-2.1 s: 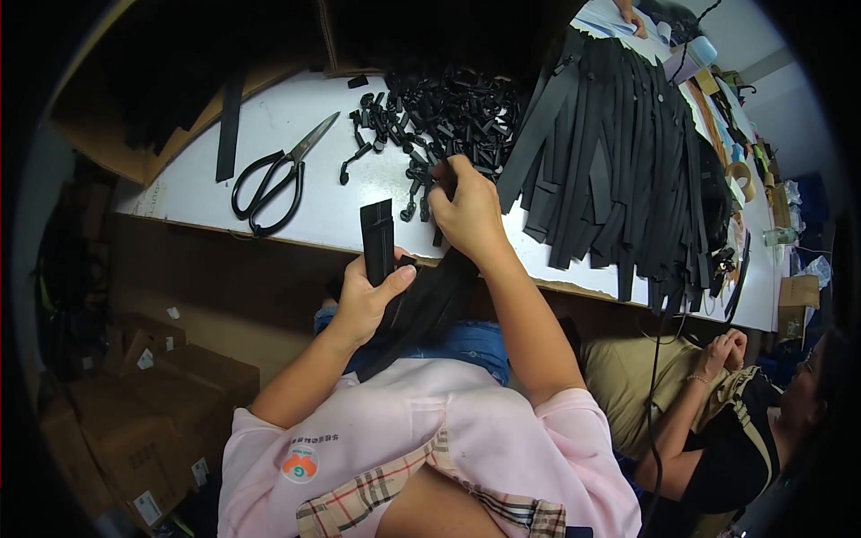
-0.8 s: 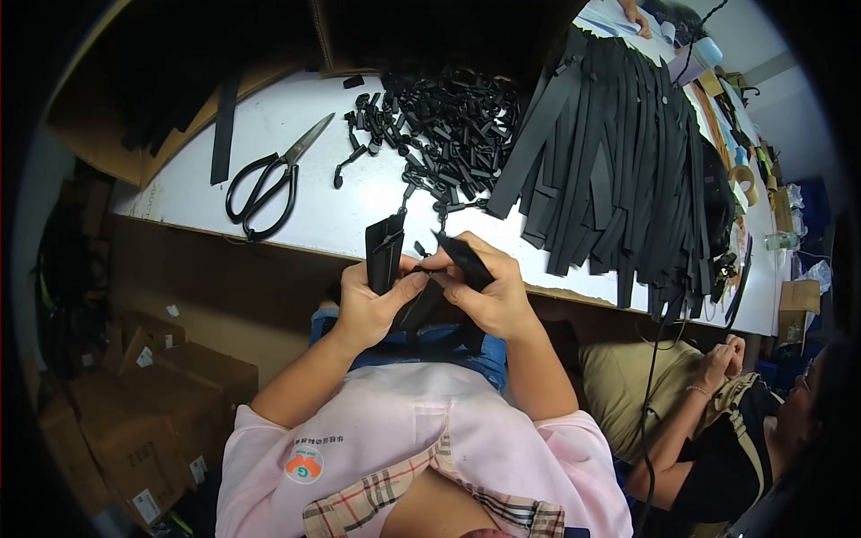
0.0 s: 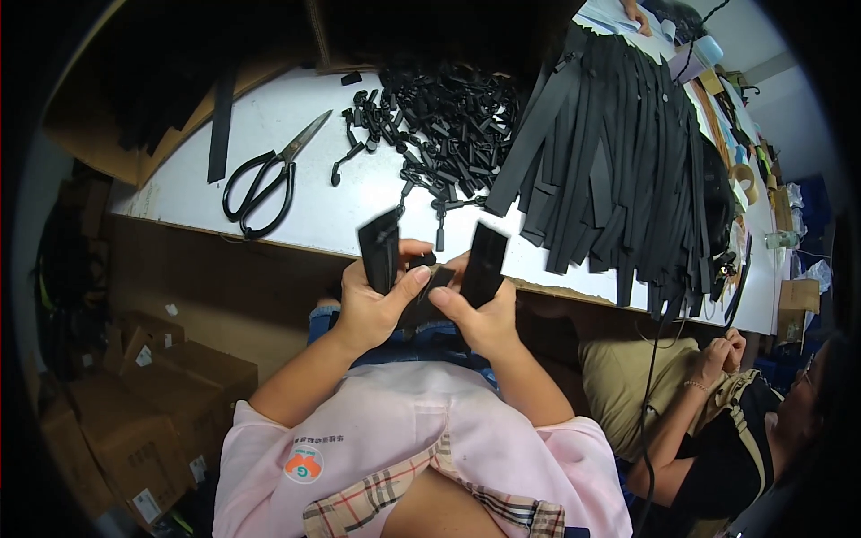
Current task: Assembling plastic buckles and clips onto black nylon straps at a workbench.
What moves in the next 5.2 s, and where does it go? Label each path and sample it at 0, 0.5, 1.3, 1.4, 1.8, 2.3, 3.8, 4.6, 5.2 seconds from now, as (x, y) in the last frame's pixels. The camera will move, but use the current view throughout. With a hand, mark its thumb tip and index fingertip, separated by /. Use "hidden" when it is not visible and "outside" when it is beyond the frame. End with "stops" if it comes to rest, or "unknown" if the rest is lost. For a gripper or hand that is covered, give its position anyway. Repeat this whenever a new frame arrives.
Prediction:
bundle of black zipper straps: (379, 252) (394, 255) (400, 265) (395, 263) (395, 266) (428, 265) (357, 259) (412, 256) (405, 253)
small bunch of black straps with sliders: (483, 265) (467, 266) (480, 282) (482, 282) (477, 302) (499, 285) (404, 255) (515, 292) (506, 315)
black zipper slider: (424, 260) (433, 289) (441, 285) (443, 287) (444, 303) hidden hidden hidden hidden
left hand: (428, 272)/(424, 250) (426, 298)/(434, 283) (437, 298)/(441, 278) (438, 302)/(441, 283) (433, 294)/(433, 291) (444, 281)/(436, 277) (380, 256)/(387, 267) (448, 299)/(454, 290) (443, 291)/(446, 289)
right hand: (440, 282)/(439, 264) (444, 296)/(445, 295) (446, 296)/(438, 295) (450, 296)/(438, 297) (449, 309)/(441, 317) (457, 288)/(455, 298) (426, 267)/(432, 247) (465, 293)/(467, 278) (465, 295)/(466, 279)

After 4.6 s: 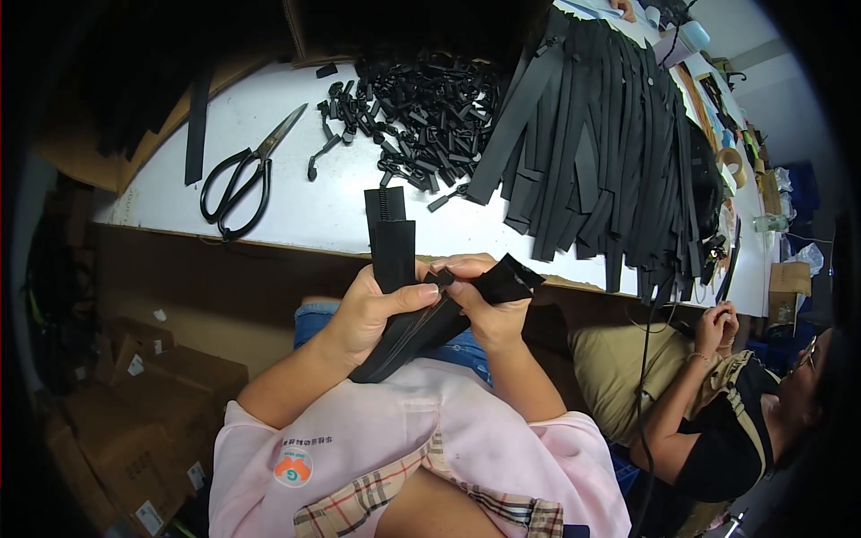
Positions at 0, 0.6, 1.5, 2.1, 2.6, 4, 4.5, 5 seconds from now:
bundle of black zipper straps: (391, 249) (384, 246) (381, 262) (375, 277) (415, 257) (404, 286) (411, 317) (396, 288)
small bunch of black straps with sliders: (500, 282) (492, 306) (475, 266) (479, 277) (458, 276) (464, 354) (485, 357) (500, 319)
black zipper slider: (441, 276) (435, 274) (432, 290) (431, 289) hidden hidden (458, 292) (445, 308)
left hand: (431, 292)/(437, 282) (426, 284)/(429, 282) (422, 299)/(431, 282) (425, 300)/(430, 280) (424, 269)/(416, 274) (441, 312)/(442, 313) (447, 325)/(446, 316) (436, 304)/(430, 303)
right hand: (449, 285)/(450, 269) (449, 287)/(449, 270) (449, 299)/(446, 303) (442, 292)/(440, 311) (438, 282)/(434, 302) (444, 323)/(458, 290) (445, 321)/(458, 302) (443, 318)/(447, 315)

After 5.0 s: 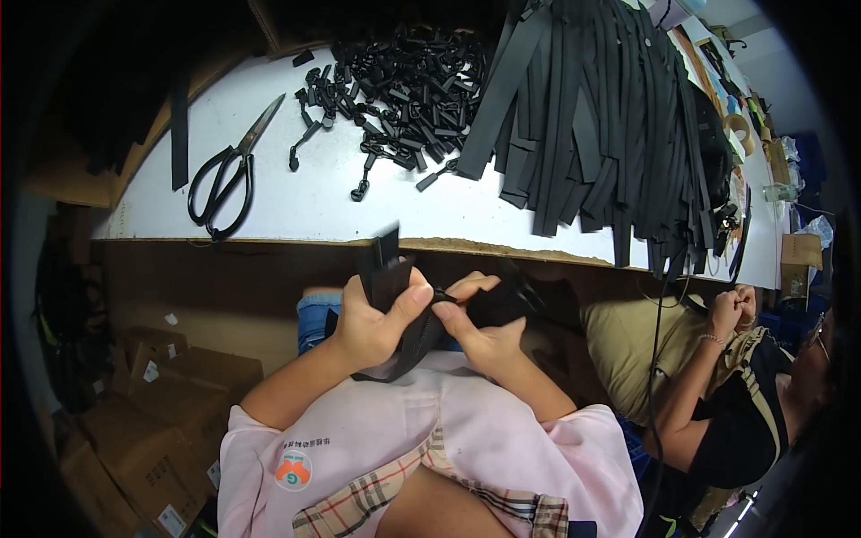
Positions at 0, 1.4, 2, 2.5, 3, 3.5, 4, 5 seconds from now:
bundle of black zipper straps: (386, 276) (332, 188) (123, 140) (112, 106) (105, 79) (102, 57) (87, 105) hidden
small bunch of black straps with sliders: (500, 301) (454, 281) (612, 45) hidden hidden hidden hidden hidden
left hand: (428, 290)/(424, 289) (364, 201)/(379, 223) (143, 137)/(135, 150) outside outside (108, 30)/(116, 34) (147, 10)/outside outside
right hand: (439, 304)/(444, 300) (442, 298)/(443, 279) (607, 7)/outside (579, 121)/(593, 93) (583, 127)/(585, 109) (583, 126)/(582, 110) (579, 126)/(577, 109) (570, 127)/(567, 110)

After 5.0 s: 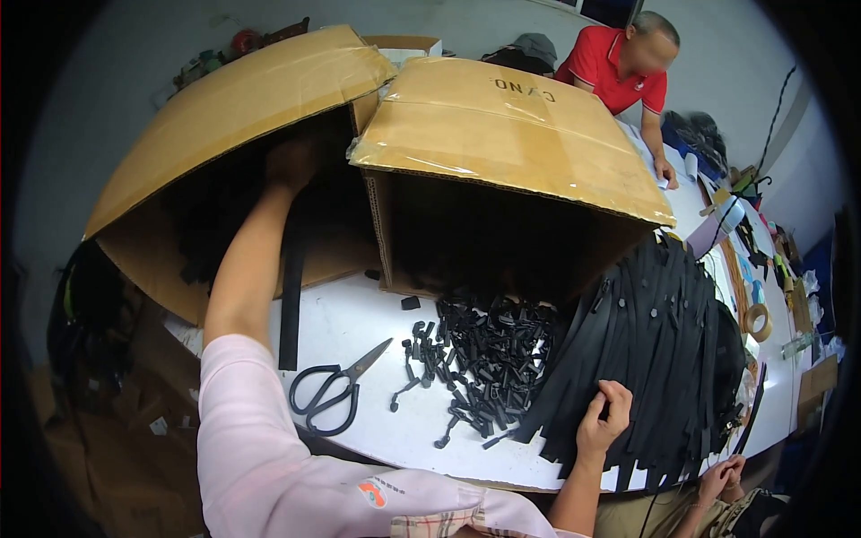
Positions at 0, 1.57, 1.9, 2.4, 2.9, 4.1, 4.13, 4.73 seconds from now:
bundle of black zipper straps: hidden outside (448, 513) (470, 452) (459, 431) (504, 477) (505, 478) (517, 475)
right hand: (604, 395)/(604, 385) outside outside/(425, 510) (500, 480)/(486, 473) (480, 492)/(473, 483) (534, 453)/(550, 444) (530, 455)/(545, 441) (522, 453)/(536, 423)

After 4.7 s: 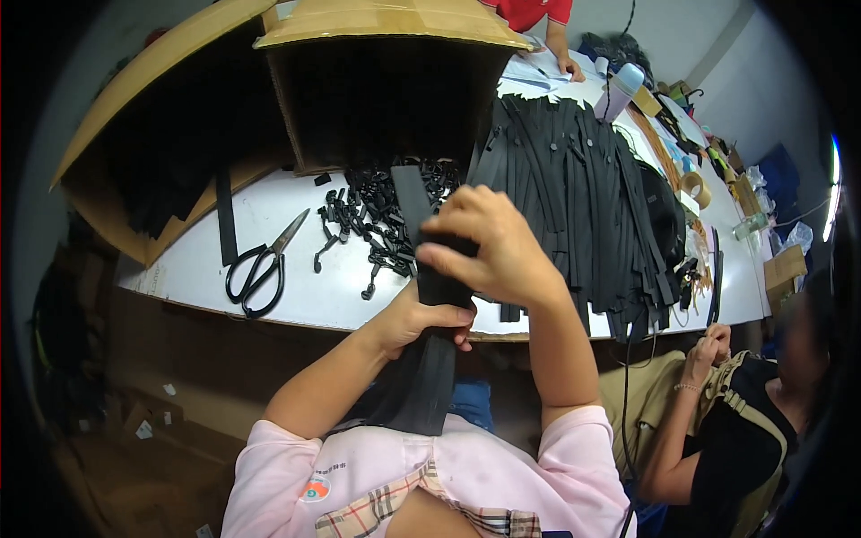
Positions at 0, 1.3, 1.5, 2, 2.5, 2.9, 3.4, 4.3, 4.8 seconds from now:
bundle of black zipper straps: (439, 289) (388, 240) (420, 262) (422, 266) (419, 284) (433, 301) (407, 298) (338, 300) (332, 328)
left hand: (471, 317)/(479, 296) (418, 256)/(415, 224) (456, 299)/(452, 285) (459, 291)/(458, 261) (464, 315)/(460, 269) (458, 330)/(459, 313) (423, 245)/(428, 221) (297, 213)/(319, 185) (342, 359)/(339, 334)
right hand: (430, 250)/(436, 219) (410, 224)/(418, 200) (410, 209)/(428, 155) (431, 294)/(429, 275) (433, 284)/(440, 279) (429, 282)/(430, 223) (397, 375)/(386, 353) (412, 381)/(402, 388) (376, 285)/(383, 238)

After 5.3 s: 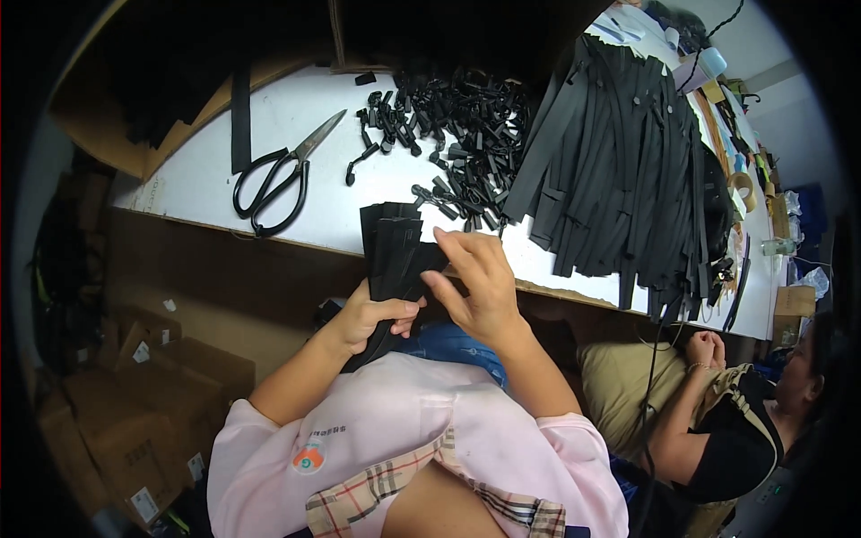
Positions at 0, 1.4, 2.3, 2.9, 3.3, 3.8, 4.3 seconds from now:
bundle of black zipper straps: (393, 266) (356, 267) (373, 264) (396, 273) (393, 278) (400, 279) (416, 269)
black zipper slider: hidden (423, 196) (435, 286) (430, 310) (445, 302) (462, 318) hidden
single black zipper strap: hidden (401, 304) (425, 305) (421, 337) (429, 343) (437, 340) (511, 307)
left hand: (414, 305)/(419, 296) (399, 297)/(394, 282) (424, 287)/(420, 263) (422, 316)/(429, 292) (436, 320)/(439, 288) (446, 314)/(443, 306) (442, 312)/(444, 303)
right hand: (439, 271)/(446, 238) (417, 238)/(423, 231) (444, 291)/(437, 287) (444, 311)/(445, 323) (452, 314)/(452, 329) (458, 322)/(461, 320) (487, 319)/(484, 289)

